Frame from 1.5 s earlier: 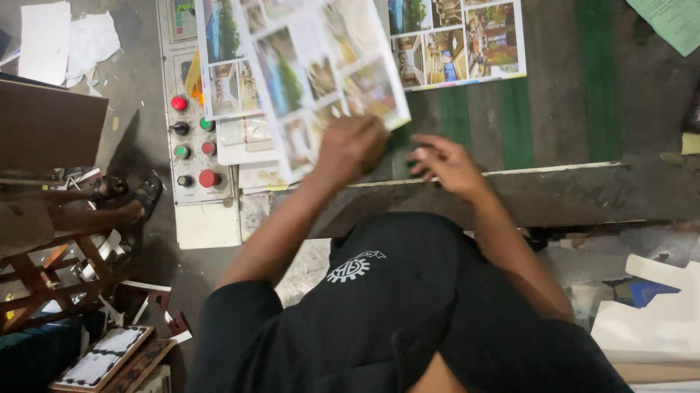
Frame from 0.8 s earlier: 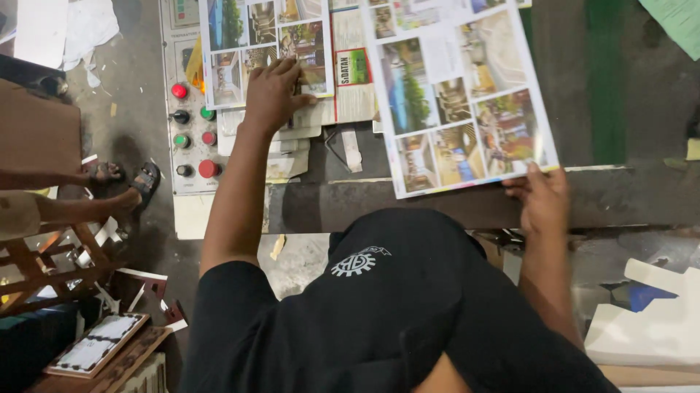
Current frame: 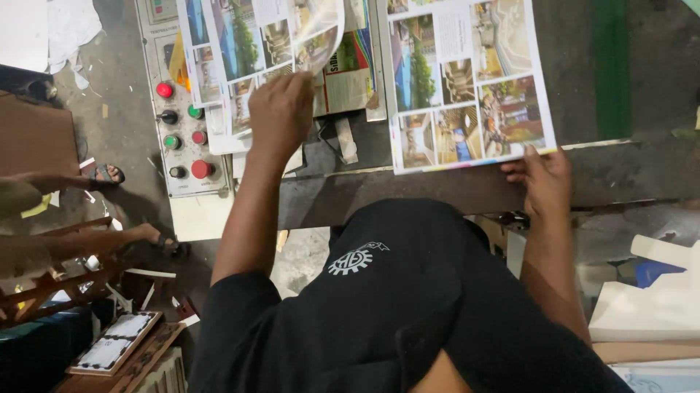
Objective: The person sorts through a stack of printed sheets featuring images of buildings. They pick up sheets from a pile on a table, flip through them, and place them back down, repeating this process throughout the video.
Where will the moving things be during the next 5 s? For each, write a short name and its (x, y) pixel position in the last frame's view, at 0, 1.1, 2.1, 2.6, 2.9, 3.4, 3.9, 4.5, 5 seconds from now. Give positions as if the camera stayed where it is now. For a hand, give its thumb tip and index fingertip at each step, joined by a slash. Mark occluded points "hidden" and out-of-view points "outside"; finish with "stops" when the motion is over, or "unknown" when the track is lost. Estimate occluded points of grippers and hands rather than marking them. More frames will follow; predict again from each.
printed photo sheet: (465, 52) outside hidden hidden hidden hidden hidden hidden hidden
printed photo sheet: (276, 27) (377, 62) (489, 70) (464, 40) outside outside outside hidden hidden
printed photo sheet: hidden outside outside (266, 22) (266, 19) (334, 70) (436, 73) (466, 77) (458, 35)
printed photo sheet: hidden hidden hidden hidden (152, 8) (152, 8) (152, 8) outside (233, 10)
left hand: (310, 84)/(309, 77) (363, 112)/(358, 107) (283, 55)/(280, 56) (315, 90)/(314, 83) (339, 105)/(335, 95) (413, 152)/(414, 138) (304, 97)/(289, 74) (260, 56)/(261, 52) (295, 84)/(287, 86)
right hand: (530, 148)/(529, 145) (485, 131)/(482, 118) (543, 161)/(539, 154) (525, 119)/(528, 108) (507, 133)/(519, 115) (451, 141)/(444, 131) (534, 156)/(534, 141) (556, 169)/(556, 158) (525, 127)/(530, 114)

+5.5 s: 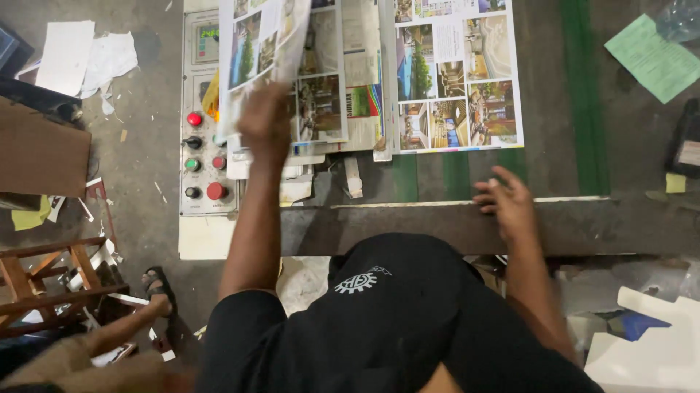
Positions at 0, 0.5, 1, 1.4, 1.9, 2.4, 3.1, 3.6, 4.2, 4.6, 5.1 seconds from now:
printed photo sheet: (265, 38) (336, 111) (456, 109) (482, 121) (474, 100) (486, 64) (486, 64) hidden hidden hidden hidden
printed photo sheet: (315, 55) (315, 55) (292, 53) (293, 57) (306, 64) (325, 77) (423, 106) (481, 122) (473, 114) (461, 82) (459, 60)
printed photo sheet: hidden hidden hidden hidden hidden (290, 57) (290, 57) (290, 57) (322, 53) (304, 50) (290, 38)
left hand: (287, 90)/(287, 91) (420, 195)/(418, 178) (330, 139)/(314, 103) (314, 120)/(309, 115) (324, 120)/(318, 122) (356, 143)/(352, 135) (340, 127)/(341, 120) (310, 120)/(307, 112) (309, 117)/(306, 110) (286, 92)/(282, 96) (281, 84)/(286, 85)
right hand: (492, 182)/(496, 168) (437, 177)/(432, 167) (538, 197)/(539, 184) (558, 217)/(557, 207) (525, 186)/(526, 176) (490, 181)/(492, 167) (501, 189)/(496, 183) (553, 212)/(550, 206) (525, 205)/(523, 200) (514, 171)/(511, 171) (486, 183)/(486, 169)

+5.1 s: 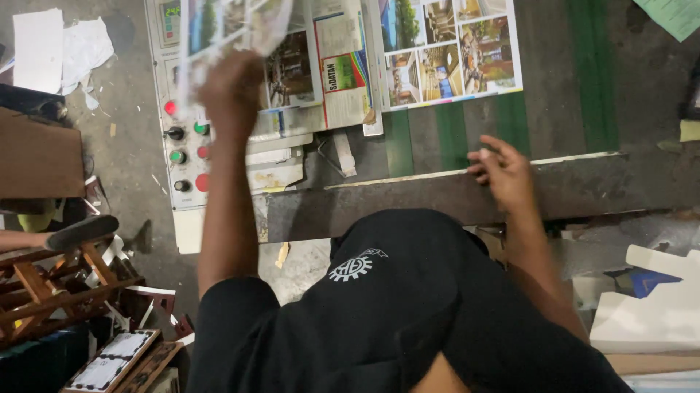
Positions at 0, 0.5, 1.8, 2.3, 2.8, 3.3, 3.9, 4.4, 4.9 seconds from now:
printed photo sheet: (235, 16) (316, 72) (460, 59) (427, 6) (427, 6) (427, 6) hidden hidden hidden
printed photo sheet: (287, 55) (287, 55) (279, 38) (293, 57) (356, 78) (456, 75) (474, 85) (455, 50) (474, 11)
printed photo sheet: hidden hidden hidden (212, 37) (212, 37) (212, 37) (279, 47) (273, 48) (325, 73)
left hand: (254, 65)/(260, 65) (401, 157)/(401, 142) (302, 89)/(297, 95) (346, 125)/(341, 120) (406, 146)/(402, 136) (308, 106)/(297, 83) (305, 96)/(302, 96) (311, 107)/(309, 104) (411, 152)/(406, 144)
right hand: (486, 151)/(486, 137) (437, 149)/(433, 138) (528, 149)/(526, 146) (502, 143)/(504, 129) (469, 145)/(463, 140) (554, 163)/(552, 156) (546, 182)/(543, 177) (518, 136)/(515, 136) (445, 158)/(439, 144)

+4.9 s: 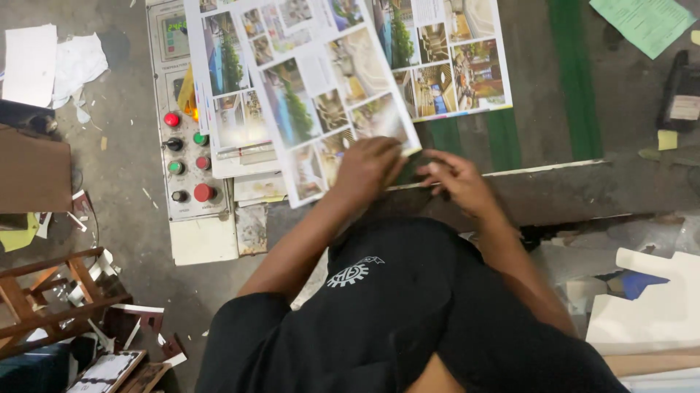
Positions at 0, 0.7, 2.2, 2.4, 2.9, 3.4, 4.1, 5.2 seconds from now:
printed photo sheet: (326, 79) (418, 90) (420, 12) (420, 12) (420, 12) (420, 12) hidden hidden
printed photo sheet: (230, 57) (230, 57) (241, 58) (299, 92) (387, 90) (450, 107) (442, 91) outside
printed photo sheet: hidden hidden (191, 35) (191, 35) (191, 35) (191, 35) (233, 37) (318, 69)
left hand: (403, 160)/(398, 152) (320, 128)/(313, 112) (332, 129)/(330, 126) (398, 161)/(394, 153) (322, 126)/(325, 116) (297, 124)/(292, 105) (265, 81)/(262, 81) (392, 149)/(391, 135)
right hand: (435, 165)/(429, 153) (512, 165)/(511, 151) (499, 161)/(505, 145) (437, 168)/(432, 154) (490, 160)/(485, 150) (544, 185)/(543, 178) (524, 178)/(523, 171) (416, 159)/(408, 147)

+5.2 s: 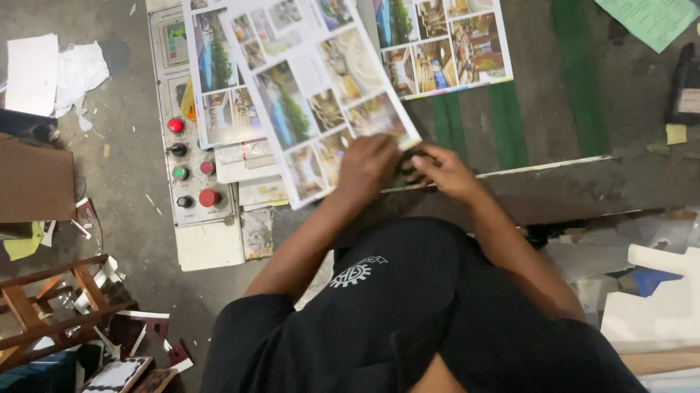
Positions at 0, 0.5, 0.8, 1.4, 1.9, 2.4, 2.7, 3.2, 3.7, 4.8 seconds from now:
printed photo sheet: (317, 82) (402, 59) (454, 97) (453, 92) outside outside outside outside outside hidden
printed photo sheet: (219, 57) (219, 57) (219, 57) (281, 72) (271, 73) (334, 100) (403, 96) (479, 114) (513, 109) outside
printed photo sheet: hidden hidden hidden hidden (204, 63) (204, 63) (204, 63) (204, 63) (326, 21) (402, 88)
left hand: (395, 154)/(393, 140) (312, 116)/(312, 108) (304, 134)/(297, 115) (313, 120)/(310, 121) (319, 134)/(317, 127) (420, 177)/(417, 164) (327, 125)/(328, 118) (302, 137)/(293, 120) (267, 99)/(265, 99) (428, 159)/(425, 148)
right hand: (420, 162)/(412, 150) (499, 143)/(497, 137) (546, 176)/(543, 176) (525, 174)/(523, 171) (508, 143)/(517, 130) (438, 158)/(431, 143) (507, 159)/(506, 143) (546, 183)/(545, 168) (533, 192)/(538, 175) (439, 164)/(433, 144)

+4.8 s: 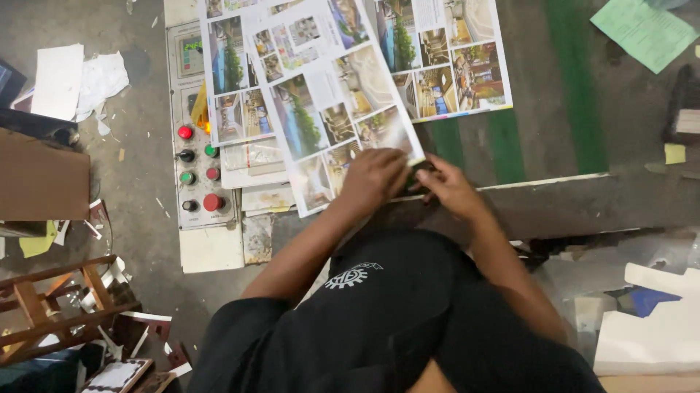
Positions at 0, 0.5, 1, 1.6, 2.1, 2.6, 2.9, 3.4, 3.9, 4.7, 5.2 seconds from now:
printed photo sheet: (330, 96) (371, 108) (441, 119) (418, 80) (417, 43) (364, 17) (364, 17) (364, 17) hidden hidden hidden
printed photo sheet: (232, 57) (232, 57) (221, 46) (236, 54) (235, 46) (301, 88) (346, 94) (438, 111) (431, 106) (424, 36) (424, 36)
printed photo sheet: hidden hidden hidden hidden (207, 54) (207, 54) (207, 54) (207, 54) (238, 73) (254, 74) (335, 93)
left hand: (406, 169)/(403, 158) (320, 126)/(318, 118) (295, 124)/(291, 117) (276, 106)/(271, 108) (249, 99)/(248, 95) (396, 169)/(394, 154) (345, 145)/(349, 137) (300, 135)/(288, 117) (285, 112)/(282, 118) (310, 136)/(307, 129) (394, 170)/(391, 154)
right hand: (421, 175)/(417, 155) (494, 168)/(493, 154) (559, 191)/(558, 178) (519, 168)/(522, 154) (509, 129)/(530, 114) (410, 159)/(405, 162) (456, 157)/(454, 155) (534, 189)/(535, 186) (521, 190)/(521, 184) (486, 151)/(494, 137) (435, 165)/(428, 158)

